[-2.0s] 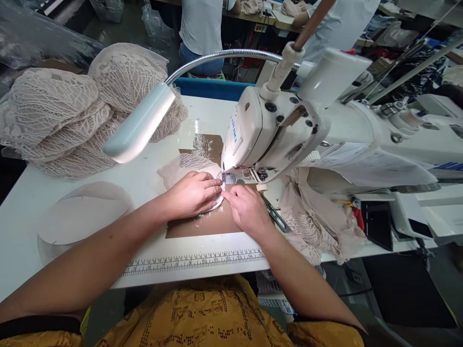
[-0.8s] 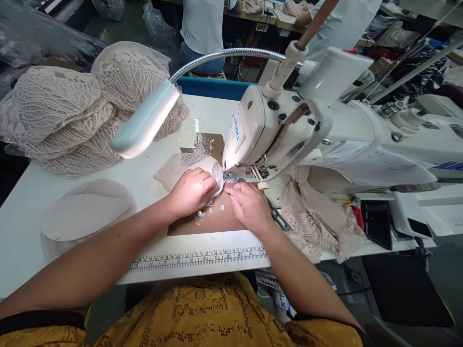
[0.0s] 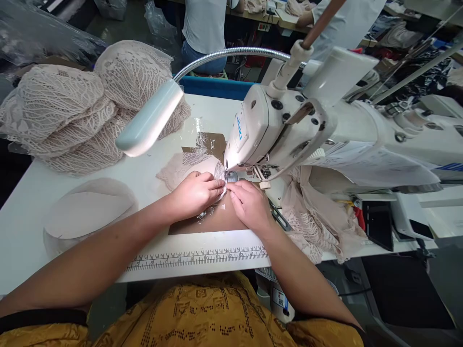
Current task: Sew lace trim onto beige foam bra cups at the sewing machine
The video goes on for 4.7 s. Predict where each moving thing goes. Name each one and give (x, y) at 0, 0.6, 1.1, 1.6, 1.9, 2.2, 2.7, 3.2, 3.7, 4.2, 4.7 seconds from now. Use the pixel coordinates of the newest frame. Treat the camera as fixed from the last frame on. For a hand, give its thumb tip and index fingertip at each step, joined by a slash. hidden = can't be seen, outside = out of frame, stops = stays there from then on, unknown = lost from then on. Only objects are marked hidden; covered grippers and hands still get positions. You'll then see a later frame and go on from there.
beige lace-covered foam bra cup: (194, 171) (194, 169) (193, 164) (188, 159) (178, 158) (170, 156) stops
beige lace-covered foam bra cup: (90, 213) (90, 213) (90, 213) (90, 213) (90, 213) (90, 213) (86, 229) (209, 226) (213, 217) (215, 219) (208, 211)
left hand: (219, 195)/(221, 194) (221, 198)/(223, 185) (220, 190)/(225, 180) (214, 176)/(216, 167) (204, 168)/(207, 158) (198, 166)/(198, 154) (90, 209)/(77, 210) (207, 207)/(216, 189) (217, 185)/(222, 181) (223, 201)/(225, 192) (218, 198)/(225, 180)
right hand: (233, 193)/(224, 185) (234, 193)/(224, 186) (234, 193)/(224, 185) (233, 193)/(223, 185) (232, 192)/(223, 186) (232, 193)/(223, 186) (231, 194)/(223, 186) (229, 206)/(227, 211) (227, 198)/(223, 191) (228, 196)/(224, 187) (228, 193)/(226, 186)

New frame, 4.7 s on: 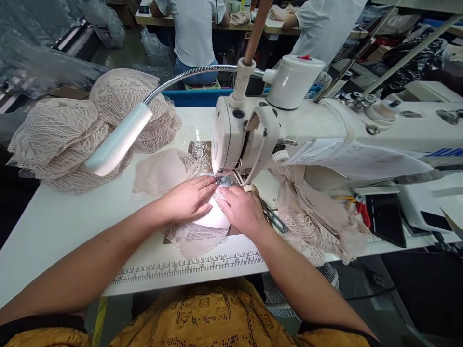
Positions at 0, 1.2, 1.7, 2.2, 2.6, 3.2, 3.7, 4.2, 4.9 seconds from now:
beige lace-covered foam bra cup: (203, 218) (194, 206) (191, 206) (192, 206) (192, 204) (193, 201) (194, 195) (193, 188) (193, 186)
left hand: (210, 204)/(217, 185) (207, 199)/(214, 191) (212, 205)/(222, 197) (210, 205)/(220, 194) (210, 202)/(219, 192) (210, 198)/(220, 190) (210, 195)/(218, 187) (206, 197)/(213, 184) (205, 209)/(207, 202)

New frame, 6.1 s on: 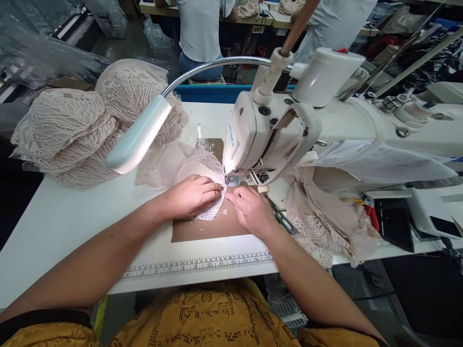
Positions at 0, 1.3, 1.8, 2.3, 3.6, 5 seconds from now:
beige lace-covered foam bra cup: (200, 181) (200, 180) (200, 180) (200, 179) (194, 172) (197, 191)
left hand: (212, 201)/(222, 197) (217, 202)/(226, 189) (221, 202)/(225, 182) (221, 203)/(225, 187) (216, 191)/(225, 183) (223, 202)/(228, 192)
right hand: (237, 199)/(224, 195) (235, 201)/(224, 196) (240, 201)/(227, 196) (234, 206)/(226, 207) (237, 197)/(225, 189) (238, 198)/(229, 192)

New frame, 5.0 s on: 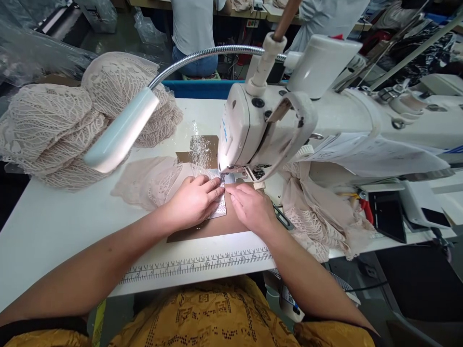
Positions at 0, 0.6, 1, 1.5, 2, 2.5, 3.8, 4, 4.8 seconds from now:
beige lace-covered foam bra cup: (192, 190) (194, 185) (195, 183) (195, 181) (194, 178) (195, 178) (192, 170) (190, 168) (185, 200)
dark metal thread snips: (281, 217) (281, 217) (281, 217) (281, 217) (281, 217) hidden hidden hidden (266, 205)
left hand: (219, 200)/(224, 189) (213, 210)/(213, 206) (215, 198)/(214, 203) (220, 205)/(224, 191) (216, 209)/(221, 197) (216, 196)/(218, 199) (208, 189)/(218, 183) (206, 186)/(217, 177) (198, 214)/(208, 218)
right hand: (234, 195)/(226, 189) (235, 196)/(226, 192) (226, 199)/(219, 197) (225, 203)/(225, 206) (223, 207)/(221, 209) (231, 195)/(222, 188) (223, 198)/(219, 189) (223, 198)/(219, 187) (274, 212)/(265, 199)

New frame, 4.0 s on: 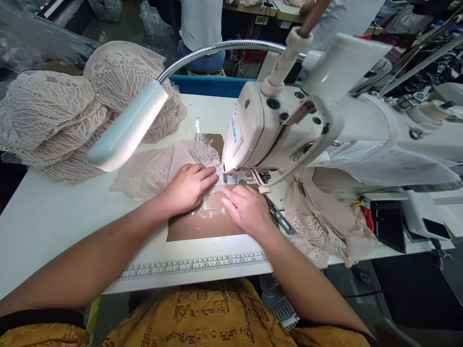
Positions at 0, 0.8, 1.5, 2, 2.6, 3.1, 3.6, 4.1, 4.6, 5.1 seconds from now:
beige lace-covered foam bra cup: (139, 173) (139, 173) (139, 173) (139, 173) (139, 173) (139, 173) (139, 173) (139, 173) (139, 173) (154, 188)
beige lace-covered foam bra cup: (193, 166) (193, 193) (198, 218) (200, 228) (199, 239) (211, 234) (213, 238) (205, 245) (204, 247) (202, 239)
dark metal thread snips: hidden (268, 208) (265, 211) (217, 211) (207, 217) (224, 212) (240, 229) (239, 232) (208, 235) (185, 263)
left hand: (208, 185)/(219, 177) (200, 215)/(209, 218) (199, 200)/(203, 184) (205, 214)/(199, 217) (207, 225)/(189, 228) (182, 226)/(193, 214) (179, 238)/(173, 234) (206, 235)/(204, 235) (208, 233)/(203, 240) (169, 187)/(169, 167)
right hand: (225, 198)/(221, 188) (276, 215)/(267, 201) (264, 212)/(254, 202) (215, 210)/(207, 200) (208, 217)/(205, 213) (213, 212)/(216, 216) (230, 229)/(234, 230) (239, 226)/(228, 216) (207, 230)/(204, 225) (196, 247)/(186, 250)

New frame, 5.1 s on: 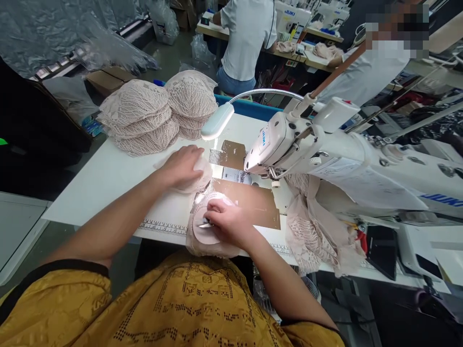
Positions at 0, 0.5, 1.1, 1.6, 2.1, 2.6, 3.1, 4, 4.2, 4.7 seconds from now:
beige lace-covered foam bra cup: (187, 173) (193, 194) (194, 204) (199, 204) (199, 204) (200, 206) (200, 210) (220, 191) (223, 187) (227, 179)
beige lace-covered foam bra cup: (213, 225) (245, 230) (242, 236) stops
dark metal thread snips: (208, 225) (255, 203) (230, 194) (234, 187) (237, 183) (227, 187) (230, 185) (247, 196) (244, 195) (242, 196)
left hand: (203, 171)/(205, 158) (216, 174)/(211, 176) (206, 188)/(209, 185) (219, 190)/(218, 186) (221, 187)/(221, 189) (223, 190)/(222, 192) (225, 195)/(222, 198) (236, 191)/(237, 186) (235, 195)/(239, 186) (235, 190)/(242, 183)
right hand: (214, 220)/(206, 221) (244, 203)/(242, 197) (220, 197)/(226, 200) (223, 187)/(224, 193) (235, 184)/(227, 180) (222, 190)/(222, 187) (223, 188)/(225, 187) (246, 196)/(239, 190) (247, 197)/(240, 187) (246, 199)/(240, 186)

